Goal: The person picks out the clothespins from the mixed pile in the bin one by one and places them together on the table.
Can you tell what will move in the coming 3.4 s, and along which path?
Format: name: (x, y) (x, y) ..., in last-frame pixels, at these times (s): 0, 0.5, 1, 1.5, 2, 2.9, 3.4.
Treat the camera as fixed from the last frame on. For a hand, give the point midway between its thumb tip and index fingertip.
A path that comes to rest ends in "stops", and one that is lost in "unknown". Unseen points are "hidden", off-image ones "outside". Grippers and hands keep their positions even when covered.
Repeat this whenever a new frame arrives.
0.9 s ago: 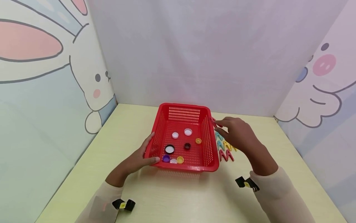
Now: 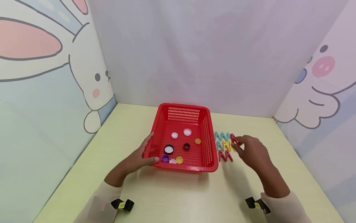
red clothespin: (234, 139) (238, 145) (239, 151) (238, 153) (236, 156) stops
right hand: (234, 146) (238, 151) (239, 156) (238, 158) (237, 161) (240, 162) (243, 159)

